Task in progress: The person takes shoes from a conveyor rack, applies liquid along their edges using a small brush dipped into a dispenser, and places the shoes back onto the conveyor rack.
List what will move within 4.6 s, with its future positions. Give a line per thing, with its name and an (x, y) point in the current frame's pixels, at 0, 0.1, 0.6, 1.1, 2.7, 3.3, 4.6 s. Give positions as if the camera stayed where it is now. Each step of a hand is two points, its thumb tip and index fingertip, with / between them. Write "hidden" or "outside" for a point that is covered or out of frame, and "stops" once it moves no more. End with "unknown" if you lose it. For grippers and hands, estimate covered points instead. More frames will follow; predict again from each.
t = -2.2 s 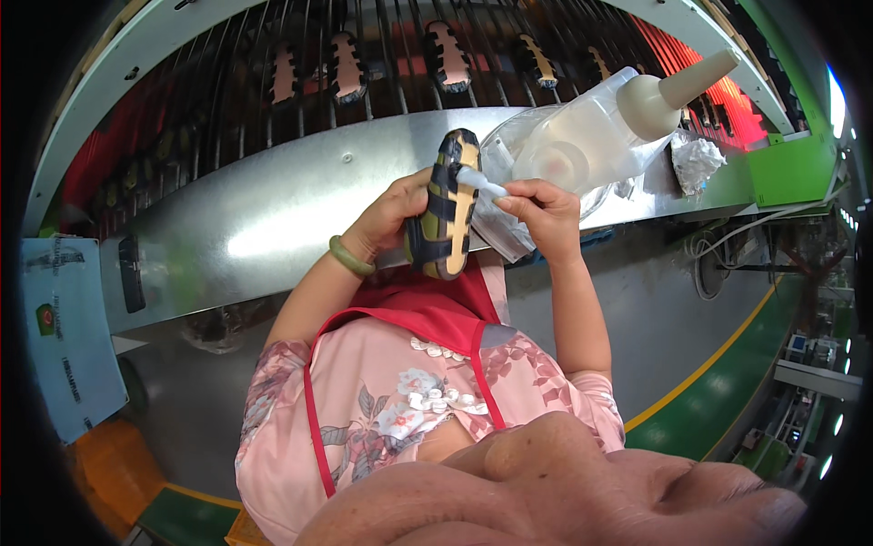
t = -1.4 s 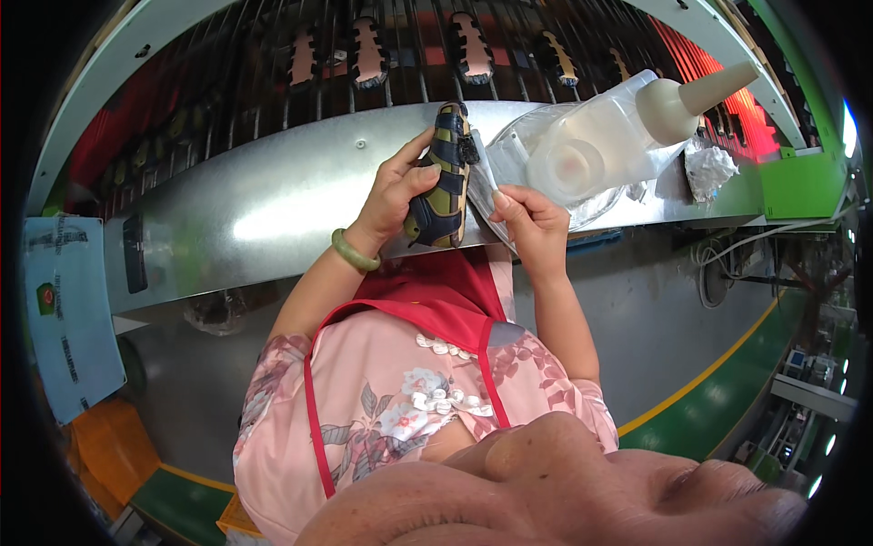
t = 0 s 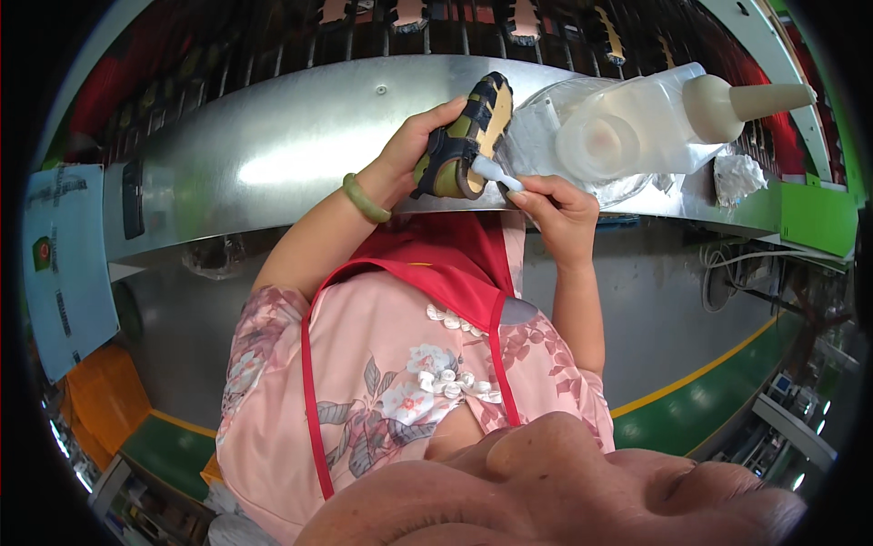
small white brush with black bristles: (501, 176) (499, 179) (500, 187) (490, 166) (520, 146) (506, 131) (510, 151)
green and navy sandal with tan sole: (467, 139) (466, 141) (473, 144) (447, 113) (460, 109) (457, 99) (453, 129)
left hand: (459, 99)/(488, 113) (461, 98)/(488, 116) (468, 99)/(495, 121) (426, 80)/(463, 82) (459, 101)/(466, 59) (454, 98)/(462, 52) (452, 190)/(471, 137)
right hand: (515, 194)/(520, 183) (517, 194)/(522, 182) (532, 176)/(536, 164) (517, 178)/(516, 167) (535, 167)/(538, 155) (524, 160)/(529, 147) (525, 168)/(528, 157)

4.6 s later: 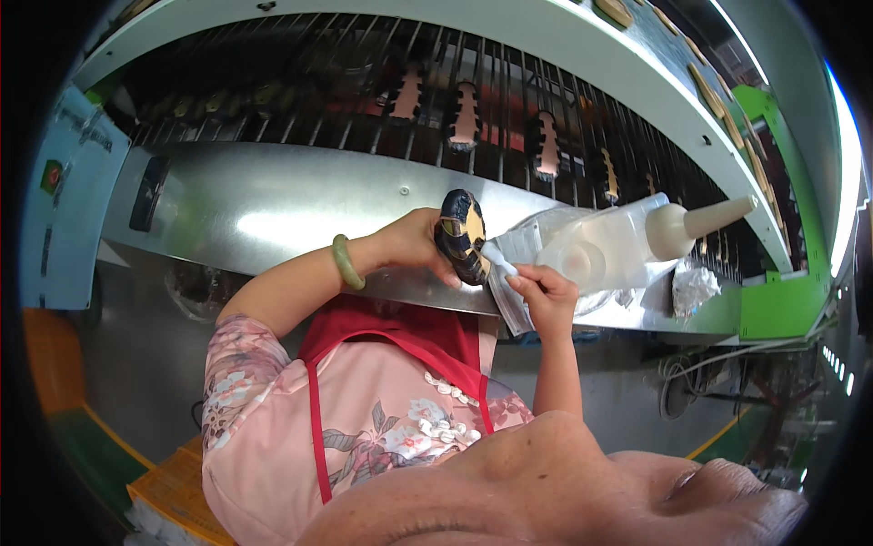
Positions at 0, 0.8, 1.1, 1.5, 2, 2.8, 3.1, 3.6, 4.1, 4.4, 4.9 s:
small white brush with black bristles: (502, 262) (464, 235) (463, 246) (459, 247) (465, 253) (460, 268) (486, 276) (502, 265) stops
green and navy sandal with tan sole: (462, 238) (324, 109) (345, 65) (351, 98) stops
green and navy sandal with pink sole: (465, 115) (465, 115) (465, 115) (465, 115) (465, 115) (482, 108) (463, 113) (411, 131) (394, 136) (402, 138) (405, 140)
left hand: (453, 286)/(474, 246) (349, 128)/(345, 113) (361, 86)/(343, 68) (334, 118)/(328, 92) (444, 127)/(426, 103) (485, 114)/(481, 121) (448, 158)/(436, 133) (398, 195)/(375, 153) (378, 200)/(359, 160) stops
right hand: (512, 277)/(515, 268) (458, 268)/(456, 253) (452, 276)/(452, 262) (448, 276)/(448, 263) (448, 281)/(449, 266) (445, 289)/(442, 274) (450, 288)/(453, 283) (460, 274)/(456, 269) (458, 274)/(455, 272) (456, 275)/(452, 272) (452, 277)/(448, 273)

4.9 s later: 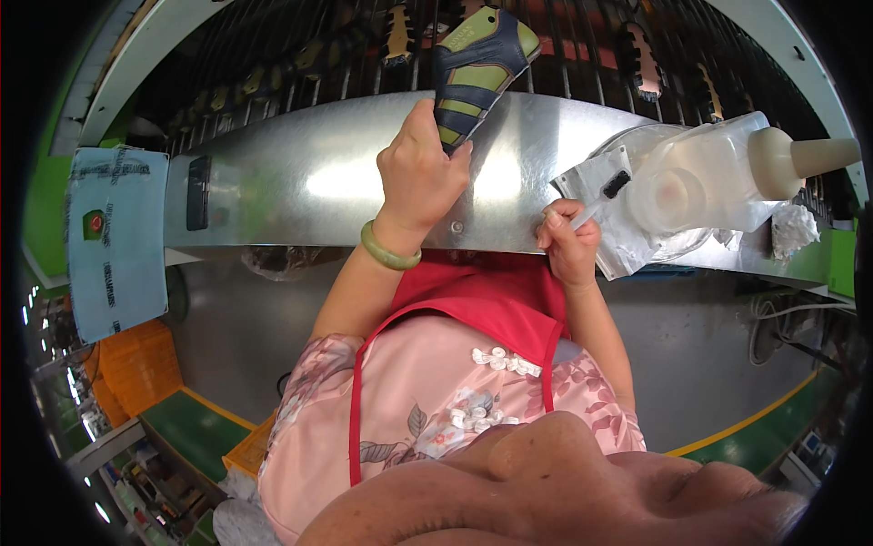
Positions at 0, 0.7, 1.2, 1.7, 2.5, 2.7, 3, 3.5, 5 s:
small white brush with black bristles: (600, 199) (581, 174) (585, 148) (520, 187) (518, 212) (515, 209) (517, 207) (521, 195) (497, 215)
green and navy sandal with pink sole: (479, 74) (482, 94) (507, 152) (462, 146) (463, 142) (464, 143) (464, 144) (464, 147) (444, 139)
left hand: (464, 143)/(436, 100) (474, 160)/(442, 123) (518, 157)/(486, 106) (465, 112)/(460, 105) (464, 104)/(459, 101) (467, 105)/(457, 101) (467, 106)/(455, 101) (458, 105)/(468, 104) (418, 102)/(459, 95)
right hand: (552, 217)/(547, 212) (545, 193)/(536, 173) (541, 161)/(532, 133) (529, 228)/(522, 206) (540, 242)/(532, 224) (537, 240)/(529, 222) (537, 238)/(529, 221) (541, 227)/(530, 210) (516, 242)/(509, 238)

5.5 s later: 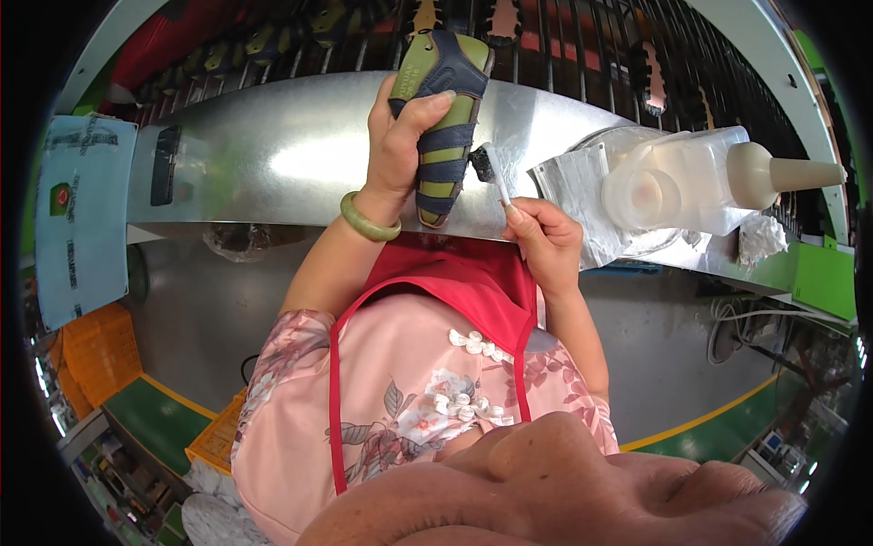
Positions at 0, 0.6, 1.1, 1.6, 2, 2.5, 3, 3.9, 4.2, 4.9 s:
small white brush with black bristles: (495, 175) (502, 177) (511, 167) (509, 162) (504, 194) (500, 195) (624, 184) (641, 218) (648, 224) (657, 228)
green and navy sandal with pink sole: (443, 126) (451, 133) (458, 142) (461, 142) (450, 135) (448, 129) (571, 74) (612, 36) stops
green and navy sandal with pink sole: (652, 76) (652, 76) (652, 76) (652, 76) (652, 76) (652, 76) (652, 76) (652, 76) (710, 82) (776, 79)
left hand: (434, 96)/(445, 82) (446, 102)/(456, 90) (453, 109)/(463, 97) (458, 99)/(471, 104) (451, 88)/(458, 99) (446, 75)/(460, 87) (559, 41)/(580, 54) (613, 53)/(621, 85) (670, 89)/(649, 98) (662, 76)/(661, 83)
right hand: (511, 213)/(507, 207) (515, 212)/(513, 205) (522, 205)/(519, 198) (523, 199)/(523, 191) (516, 227)/(514, 219) (518, 227)/(514, 219) (621, 215)/(604, 205) (639, 246)/(628, 232) (647, 247)/(635, 234) (621, 238)/(628, 215)

